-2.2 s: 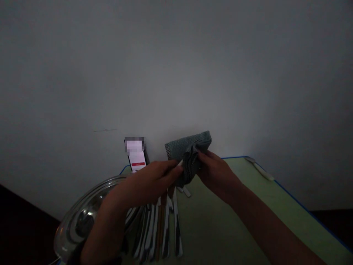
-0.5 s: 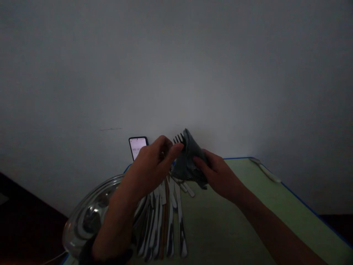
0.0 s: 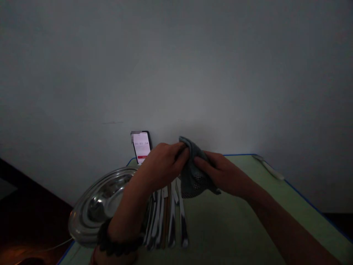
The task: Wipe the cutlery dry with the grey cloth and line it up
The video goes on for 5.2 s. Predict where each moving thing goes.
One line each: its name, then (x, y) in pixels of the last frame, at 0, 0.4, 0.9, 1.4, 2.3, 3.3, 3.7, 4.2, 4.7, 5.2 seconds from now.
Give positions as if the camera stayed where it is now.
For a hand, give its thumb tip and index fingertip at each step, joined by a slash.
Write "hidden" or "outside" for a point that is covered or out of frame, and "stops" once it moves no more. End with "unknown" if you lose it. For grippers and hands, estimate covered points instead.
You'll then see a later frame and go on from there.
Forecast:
grey cloth: (193, 171) (203, 154) (198, 183) (221, 193) (224, 194) (223, 194) (221, 197) (210, 189) (215, 189) (225, 193)
white-handled fork: (185, 151) (185, 160) (189, 161) (193, 163) (185, 162) (193, 164) (191, 164) (188, 163) (185, 161) (194, 161)
left hand: (188, 152)/(182, 164) (175, 141)/(175, 154) (187, 144)/(181, 160) (183, 151)/(179, 166) (171, 149)/(166, 165) (178, 157)/(173, 175) (186, 165)/(180, 179) (195, 166)/(185, 181) (173, 156)/(172, 167) (184, 159)/(180, 173)
right hand: (194, 161)/(193, 171) (211, 151)/(203, 161) (189, 167)/(196, 174) (207, 176)/(203, 179) (211, 176)/(207, 177) (208, 175)/(207, 180) (204, 176)/(203, 181) (199, 169)/(204, 176) (204, 176)/(202, 176) (209, 176)/(206, 179)

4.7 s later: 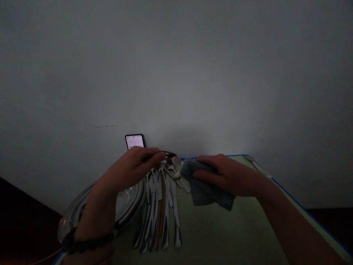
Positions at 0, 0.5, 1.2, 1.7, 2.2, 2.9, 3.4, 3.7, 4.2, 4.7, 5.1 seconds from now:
grey cloth: (205, 188) (214, 191) (211, 192) (206, 191) (210, 195) (215, 191) (212, 194) (210, 184) (206, 185) (215, 186) (210, 196)
white-handled fork: (178, 162) (186, 162) (189, 163) (179, 162) (183, 164) (182, 164) (180, 166) (184, 163) (186, 167) (187, 170) (184, 172)
left hand: (165, 157)/(165, 168) (176, 160)/(172, 173) (189, 170)/(179, 186) (176, 163)/(170, 176) (181, 165)/(174, 181) (171, 161)/(169, 169) (176, 164)/(169, 177) (173, 155)/(173, 169) (189, 163)/(182, 180) (178, 173)/(178, 172) (185, 182)/(187, 186)
right hand: (195, 175)/(194, 175) (200, 176)/(197, 178) (195, 173)/(198, 180) (191, 173)/(193, 178) (193, 176)/(194, 180) (198, 176)/(196, 178) (194, 179)/(191, 177) (199, 176)/(195, 174) (194, 177)/(197, 178) (201, 180)/(198, 172) (194, 180)/(192, 183)

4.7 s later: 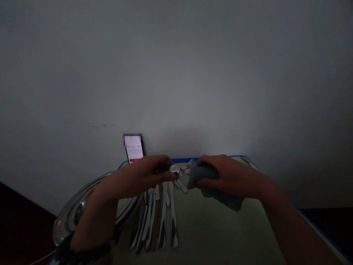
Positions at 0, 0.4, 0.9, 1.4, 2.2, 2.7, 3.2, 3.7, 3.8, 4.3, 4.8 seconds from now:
grey cloth: (212, 187) (207, 197) (212, 193) (205, 198) (206, 191) (215, 190) (199, 211) stops
white-handled fork: (185, 172) (185, 171) (187, 174) (179, 172) (181, 172) (151, 158) (202, 185) (255, 176) (256, 175) (250, 165) (248, 160)
left hand: (175, 175)/(175, 174) (182, 184)/(184, 187) (173, 177)/(172, 181) (177, 180)/(175, 183) (178, 171)/(174, 177) (148, 154)/(146, 165) (195, 171)/(190, 182) (228, 191)/(224, 180) (227, 188)/(222, 177) (232, 181)/(226, 170) (232, 182)/(226, 171)
right hand: (198, 182)/(195, 173) (191, 182)/(190, 184) (196, 178)/(194, 179) (186, 183)/(187, 184) (190, 176)/(192, 178) (195, 174)/(195, 177) (202, 188)/(197, 172) (253, 181)/(248, 178) (249, 178)/(246, 177) (246, 172)/(241, 168) (247, 164)/(246, 163)

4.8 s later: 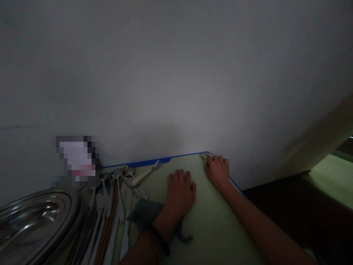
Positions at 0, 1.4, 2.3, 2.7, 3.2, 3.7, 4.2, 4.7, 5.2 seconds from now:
grey cloth: (154, 219) (157, 228) (142, 174) (143, 182) (169, 159) (128, 174) (149, 196) (153, 149) (135, 160)
white-handled fork: (206, 160) (204, 168) stops
white-handled fork: (146, 174) (144, 175) (118, 150) (116, 160) (110, 159) (99, 179) (114, 192) (99, 160) (121, 176)
left hand: (194, 183)/(189, 172) (144, 182)/(143, 175) (129, 158)/(133, 165) (125, 169)/(128, 176) (116, 165)/(109, 183) (118, 180)/(121, 182) (126, 195)/(128, 193) (103, 172)/(98, 181) (131, 181)/(131, 185)
right hand: (208, 162)/(208, 161) (161, 233)/(155, 213) (141, 163)/(134, 167) (141, 164)/(138, 169) (170, 145)/(168, 154) (135, 172)/(125, 168) (145, 186)/(146, 186) (160, 143)/(153, 146) (137, 159)/(136, 157)

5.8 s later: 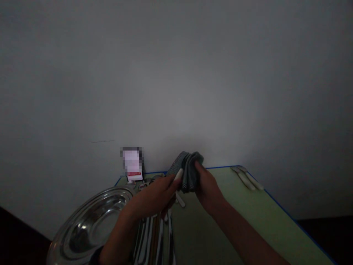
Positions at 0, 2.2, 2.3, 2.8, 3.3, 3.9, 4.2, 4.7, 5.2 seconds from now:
grey cloth: (186, 169) (188, 169) (187, 172) (189, 169) (188, 192) (188, 202) (194, 200) (194, 194) (195, 191)
white-handled fork: (180, 174) (177, 188) (177, 188) (176, 188) (169, 185) (163, 186) (169, 187) (171, 187) (173, 185)
left hand: (182, 179)/(180, 191) (189, 187)/(181, 196) (186, 184)/(180, 195) (187, 194)/(185, 193) (174, 188)/(172, 194) (169, 188)/(167, 194) (177, 190)/(176, 196) (179, 188)/(173, 198) (181, 187)/(174, 198)
right hand: (194, 160)/(189, 162) (188, 168)/(187, 167) (187, 168)/(186, 168) (191, 165)/(187, 167) (184, 189)/(179, 181) (182, 193)/(175, 189) (184, 195)/(181, 194) (191, 186)/(183, 186) (188, 182)/(185, 181)

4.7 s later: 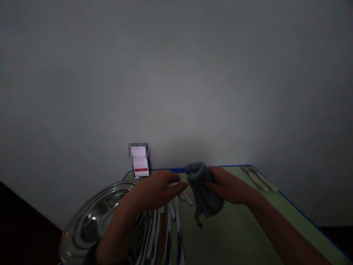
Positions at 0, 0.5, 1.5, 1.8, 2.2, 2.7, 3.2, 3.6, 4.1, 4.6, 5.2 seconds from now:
grey cloth: (204, 190) (206, 187) (209, 198) (203, 189) (197, 187) (195, 173) (197, 167) (197, 167) (199, 162) (200, 164) (200, 158)
white-handled fork: (180, 183) (182, 180) (185, 190) (184, 181) (178, 183) (174, 175) (171, 164) (179, 164) (190, 177) (191, 176) (193, 171)
left hand: (188, 184)/(181, 193) (191, 182)/(183, 194) (192, 193)/(187, 202) (190, 186)/(183, 197) (186, 187)/(185, 191) (179, 177)/(170, 194) (168, 172)/(160, 190) (181, 171)/(173, 185) (195, 184)/(198, 193) (196, 177)/(196, 189) (200, 173)/(201, 186)
right hand: (201, 182)/(192, 182) (198, 177)/(194, 177) (199, 191)/(200, 194) (195, 180)/(201, 189) (194, 179)/(195, 185) (194, 166)/(190, 168) (200, 160)/(190, 158) (202, 161)/(195, 160) (200, 160)/(198, 155) (201, 163)/(196, 164) (203, 157)/(201, 155)

